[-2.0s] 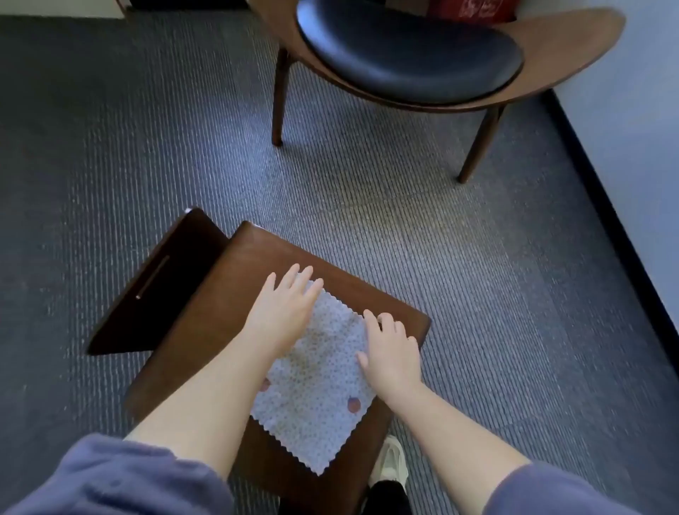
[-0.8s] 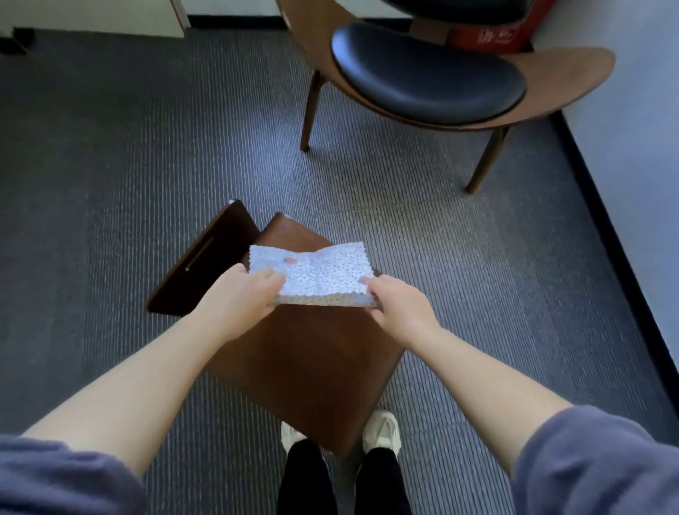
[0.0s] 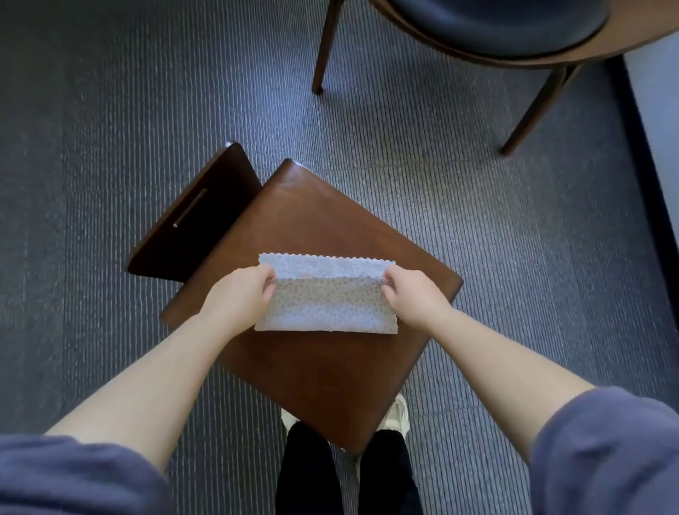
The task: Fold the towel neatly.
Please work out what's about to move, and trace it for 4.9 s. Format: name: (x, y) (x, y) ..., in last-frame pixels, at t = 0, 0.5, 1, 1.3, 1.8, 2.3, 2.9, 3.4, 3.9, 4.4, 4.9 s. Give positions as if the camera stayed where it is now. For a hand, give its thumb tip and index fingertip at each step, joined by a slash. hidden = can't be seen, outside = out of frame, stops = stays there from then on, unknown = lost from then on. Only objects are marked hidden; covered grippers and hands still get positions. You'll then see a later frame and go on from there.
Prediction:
pale patterned towel with scalloped edges: (327, 298) (328, 290) (331, 286) (331, 285) (318, 286) (322, 287) (332, 286) (317, 278) (330, 291) (324, 290) (324, 279)
left hand: (273, 279)/(271, 281) (273, 248)/(268, 256) (274, 251)/(267, 247) (302, 281)/(296, 241) (299, 293)/(281, 252) (298, 292)/(280, 250) (316, 296)/(303, 253) (303, 306)/(267, 283) (324, 319)/(315, 264) (308, 352)/(305, 341) (310, 314)/(307, 316)
right hand: (385, 282)/(389, 288) (385, 266)/(388, 270) (385, 262)/(392, 260) (361, 295)/(365, 257) (342, 298)/(351, 262) (354, 296)/(361, 260) (361, 295)/(370, 260) (342, 296)/(359, 263) (343, 301)/(354, 252) (369, 345)/(353, 301) (355, 323)/(343, 316)

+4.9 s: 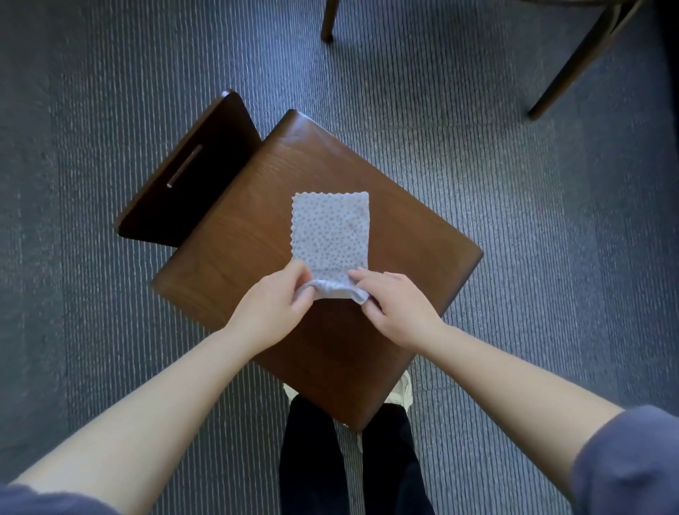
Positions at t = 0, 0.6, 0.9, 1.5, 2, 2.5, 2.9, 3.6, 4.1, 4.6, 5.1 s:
pale patterned towel with scalloped edges: (330, 247) (331, 232) (331, 232) (331, 234) (319, 233) (320, 231) (319, 234) (332, 233) stops
left hand: (313, 285)/(310, 287) (306, 230)/(300, 239) (302, 221)/(294, 235) (299, 229)/(294, 239) (322, 253)/(311, 262) (311, 256)/(297, 257) (308, 271)/(279, 276) (321, 248)/(304, 207) stops
right hand: (363, 296)/(350, 288) (369, 232)/(370, 253) (368, 221)/(371, 237) (367, 210)/(375, 227) (334, 223)/(350, 221) (334, 224)/(350, 223) (335, 222)/(351, 220) (363, 216)/(362, 223) (358, 230)/(360, 275) (341, 244)/(355, 288) (352, 248)/(369, 285)

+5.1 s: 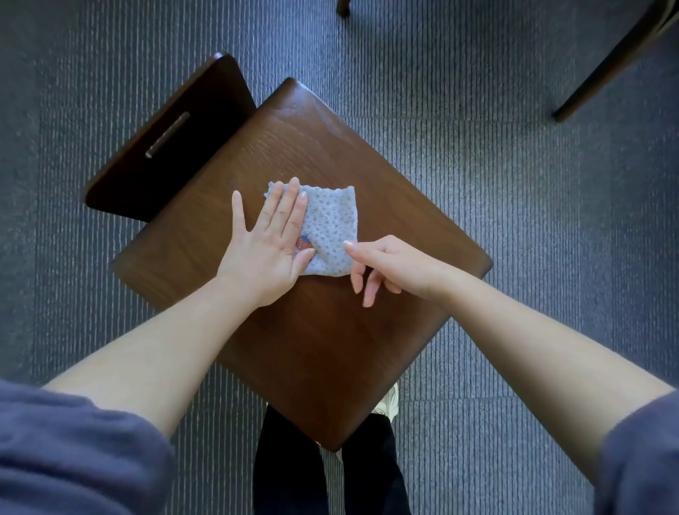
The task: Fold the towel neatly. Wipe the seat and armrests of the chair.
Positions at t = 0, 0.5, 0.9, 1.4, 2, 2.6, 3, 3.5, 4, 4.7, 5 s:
pale patterned towel with scalloped edges: (323, 229) (324, 230) (312, 230) (309, 229) (303, 211) (310, 218) (321, 213) (522, 151) outside outside outside
left hand: (312, 242)/(298, 189) (312, 243)/(297, 190) (306, 254)/(293, 201) (281, 267)/(279, 265) (264, 188)/(273, 192) (264, 204)/(271, 206) (279, 213)/(282, 217) (500, 135)/(489, 152) outside outside outside
right hand: (342, 244)/(359, 289) (364, 238)/(366, 260) (323, 247)/(333, 198) (352, 282)/(331, 251) (338, 198)/(345, 209) (356, 206)/(346, 207) (357, 220)/(351, 217) (558, 133)/(552, 141) outside outside outside

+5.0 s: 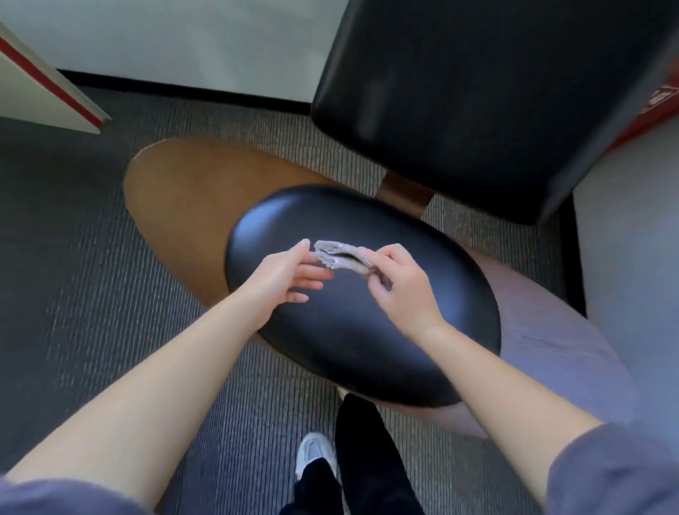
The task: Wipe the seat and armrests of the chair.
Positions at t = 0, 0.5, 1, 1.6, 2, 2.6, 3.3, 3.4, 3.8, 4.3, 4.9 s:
pale patterned towel with scalloped edges: (344, 256) (376, 188) (347, 188) (341, 179) (351, 184) (340, 181) (329, 174) (335, 176) (269, 152) (165, 131) (119, 208)
left hand: (310, 243)/(326, 262) (319, 221)/(316, 191) (313, 222)/(313, 199) (293, 207)/(289, 188) (283, 204)/(279, 188) (282, 204)/(278, 188) (281, 205)/(277, 189) (281, 205)/(277, 189) (242, 209)/(241, 187) (173, 219)/(172, 187) (154, 255)/(158, 242)
right hand: (375, 273)/(360, 251) (391, 198)/(383, 186) (355, 191)/(351, 180) (348, 180)/(349, 190) (355, 184)/(363, 188) (356, 187)/(345, 186) (332, 175)/(334, 188) (335, 176)/(339, 188) (271, 147)/(280, 163) (161, 130)/(166, 147) (139, 207)/(132, 213)

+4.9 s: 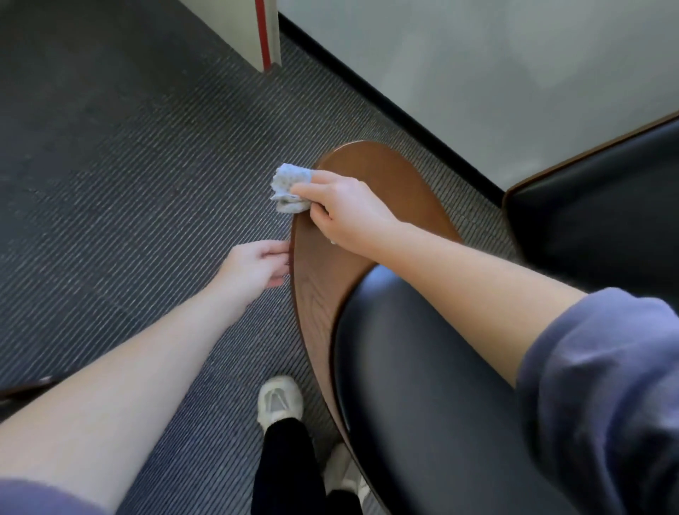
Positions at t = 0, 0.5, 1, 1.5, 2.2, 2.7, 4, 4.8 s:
pale patterned towel with scalloped edges: (290, 188) (282, 292) (300, 369) (323, 417) (396, 329) (458, 229) (440, 197) (388, 156)
left hand: (284, 255)/(294, 241) (273, 256)/(296, 277) (294, 326)/(310, 329) (297, 367)/(313, 357) (305, 307)/(300, 287) (304, 165)/(310, 177) (298, 172)/(307, 201) (302, 171)/(313, 198)
right hand: (314, 202)/(296, 199) (306, 303)/(293, 299) (321, 378)/(318, 379) (342, 425)/(339, 422) (411, 349)/(404, 357) (483, 247)/(474, 234) (439, 209)/(434, 203) (394, 172)/(389, 157)

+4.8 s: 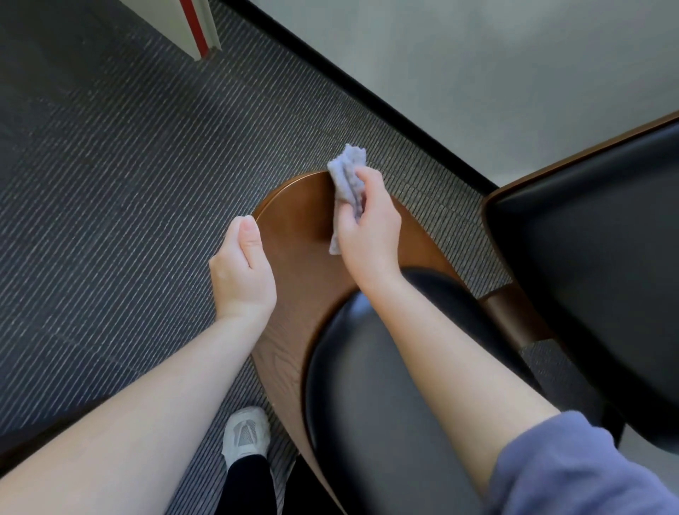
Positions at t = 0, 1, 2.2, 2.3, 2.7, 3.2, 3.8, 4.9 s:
pale patterned towel with scalloped edges: (347, 183) (274, 228) (264, 373) (273, 406) (255, 319) (351, 193) (428, 231) (319, 235)
left hand: (242, 218)/(259, 251) (243, 255)/(262, 243) (234, 308)/(246, 292) (235, 309)/(247, 292) (234, 290)/(251, 296) (267, 194)/(259, 232) (263, 192)/(267, 218) (261, 192)/(268, 226)
right hand: (356, 201)/(349, 184) (292, 255)/(276, 231) (284, 395)/(267, 381) (292, 427)/(273, 412) (275, 346)/(259, 321) (355, 211)/(350, 190) (431, 249)/(428, 233) (333, 259)/(322, 237)

